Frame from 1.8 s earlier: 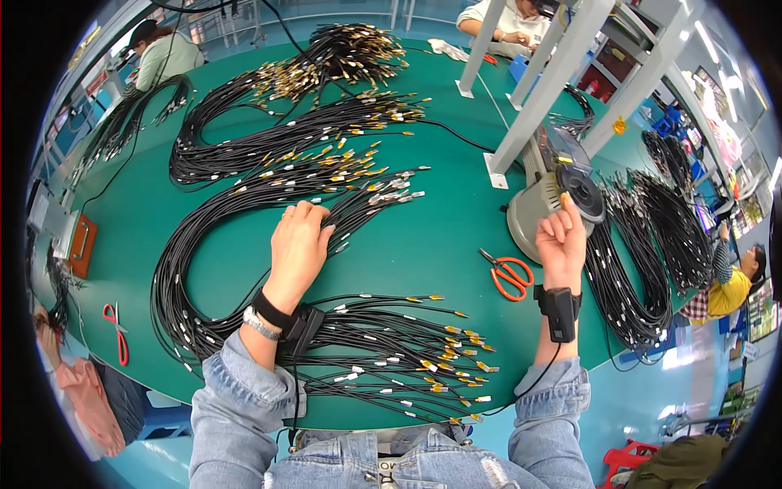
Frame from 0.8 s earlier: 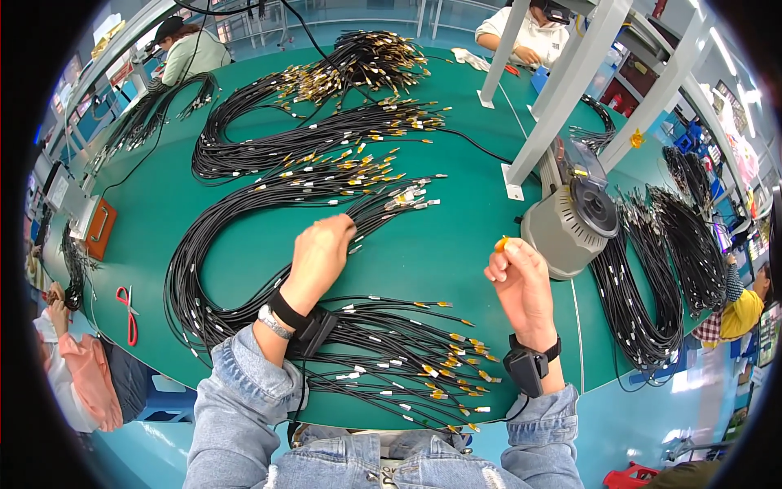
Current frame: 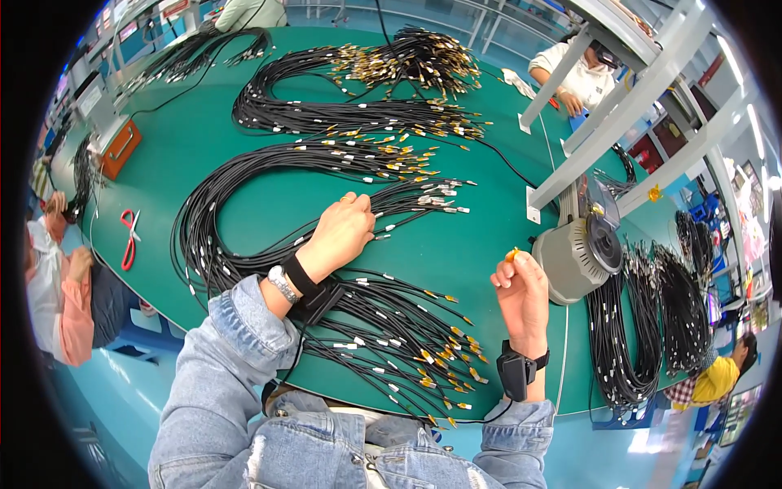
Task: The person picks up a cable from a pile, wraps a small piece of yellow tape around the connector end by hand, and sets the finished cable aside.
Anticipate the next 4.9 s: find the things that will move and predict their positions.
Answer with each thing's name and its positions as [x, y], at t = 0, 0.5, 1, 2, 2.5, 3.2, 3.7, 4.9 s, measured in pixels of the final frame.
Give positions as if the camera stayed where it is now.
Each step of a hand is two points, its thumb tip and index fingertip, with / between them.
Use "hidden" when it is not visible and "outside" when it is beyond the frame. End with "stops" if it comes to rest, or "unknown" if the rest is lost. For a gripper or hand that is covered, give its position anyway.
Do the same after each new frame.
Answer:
small yellow tape piece: [512, 254] [502, 257] [499, 241] [503, 242] [495, 244] [433, 286] [411, 299] [410, 299]
black cable with metal connector: hidden hidden hidden [402, 199] [398, 233] [406, 276] [403, 287] [404, 297]
left hand: [366, 236]/[364, 229] [370, 231]/[371, 226] [379, 225]/[381, 223] [385, 230]/[384, 226] [386, 252]/[380, 250] [401, 283]/[398, 280] [395, 294]/[396, 287] [392, 300]/[394, 294]
right hand: [520, 257]/[513, 262] [511, 259]/[502, 262] [509, 245]/[501, 246] [511, 243]/[503, 245] [503, 243]/[496, 246] [436, 289]/[430, 291] [413, 300]/[409, 302] [411, 304]/[408, 307]

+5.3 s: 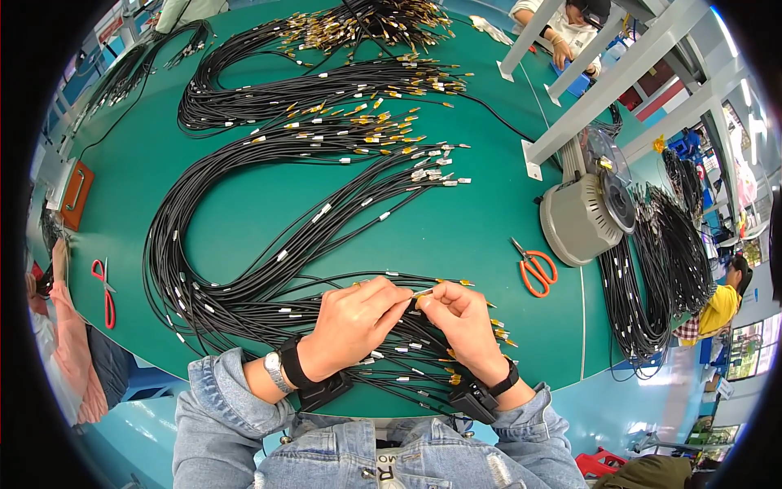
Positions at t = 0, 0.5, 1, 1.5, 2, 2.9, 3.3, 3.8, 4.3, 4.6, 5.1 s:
small yellow tape piece: [422, 295] [420, 294] [413, 292] [411, 290] [411, 295] [407, 324] [386, 351] [400, 342] [416, 333] stops
black cable with metal connector: [414, 295] [416, 293] [411, 285] [409, 287] [406, 295] [402, 324] [381, 350] [372, 354] [401, 334] [402, 327] [402, 327]
left hand: [401, 303]/[402, 296] [398, 305]/[410, 293] [397, 299]/[404, 285] [397, 298]/[400, 290] [400, 299]/[396, 299] [401, 318]/[394, 343] [384, 343]/[372, 364] [374, 357]/[363, 374] [398, 326]/[401, 321] [387, 301]/[388, 300] [385, 291]/[382, 292]
right hand: [422, 301]/[419, 304] [422, 303]/[416, 301] [423, 302]/[412, 296] [414, 308]/[413, 304] [411, 305]/[411, 302] [407, 325]/[408, 317] [394, 354]/[394, 345] [396, 365]/[386, 360] [594, 198]/[583, 194] [596, 183]/[587, 180] [635, 188]/[639, 185]

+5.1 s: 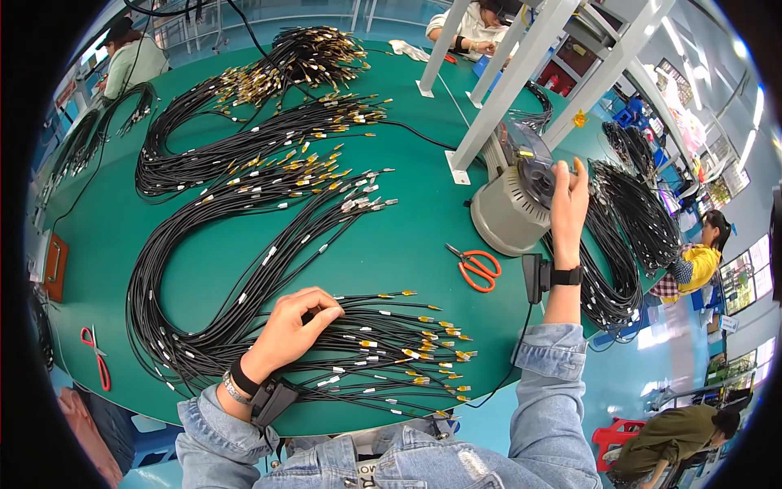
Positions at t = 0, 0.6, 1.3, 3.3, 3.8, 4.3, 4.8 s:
small yellow tape piece: hidden [434, 244] [467, 226] [481, 231] [451, 232] [388, 290] [396, 286]
black cable with metal connector: hidden hidden [366, 241] [386, 260] [401, 281] [357, 300] [364, 312]
left hand: [333, 314]/[332, 316] [316, 272]/[309, 260] [339, 275]/[334, 262] [322, 266]/[317, 262] [406, 289]/[407, 275] [362, 291]/[363, 278] [376, 308]/[369, 303]
right hand: [557, 167]/[563, 163] [442, 260]/[425, 249] [467, 233]/[455, 232] [427, 276]/[450, 228] [424, 275]/[431, 231] [394, 303]/[378, 299] [384, 317]/[370, 303]

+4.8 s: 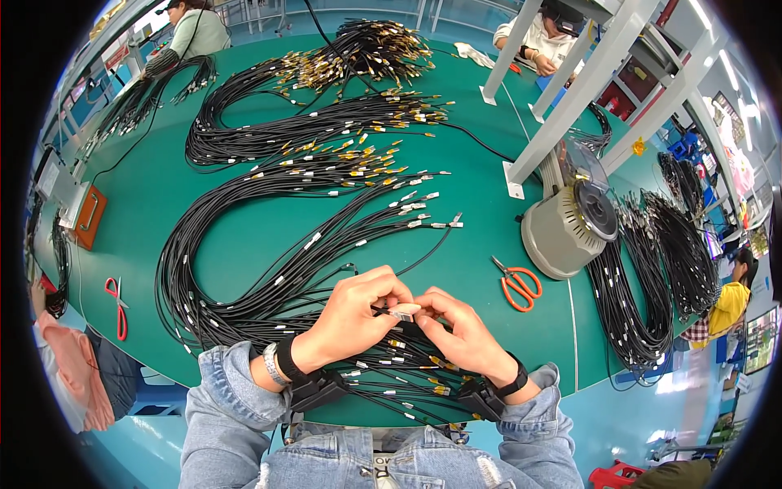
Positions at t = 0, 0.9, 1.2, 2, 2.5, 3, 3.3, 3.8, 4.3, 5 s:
small yellow tape piece: [437, 291] [453, 285] [445, 295] [433, 301] [432, 301] [432, 302] [436, 301] [428, 297] stops
black cable with metal connector: [401, 312] [417, 285] [426, 282] [426, 299] [426, 301] [426, 302] [432, 300] [427, 288] [425, 292] [424, 300]
left hand: [414, 310]/[407, 304] [418, 291]/[414, 280] [413, 289]/[419, 278] [407, 303]/[418, 294] [406, 305]/[417, 297] [407, 306]/[422, 297] [399, 307]/[431, 300] [401, 298]/[419, 285] [405, 298]/[418, 286] [417, 302]/[414, 305]
right hand: [419, 320]/[408, 304] [442, 298]/[445, 296] [439, 307]/[443, 305] [435, 311]/[435, 307] unknown

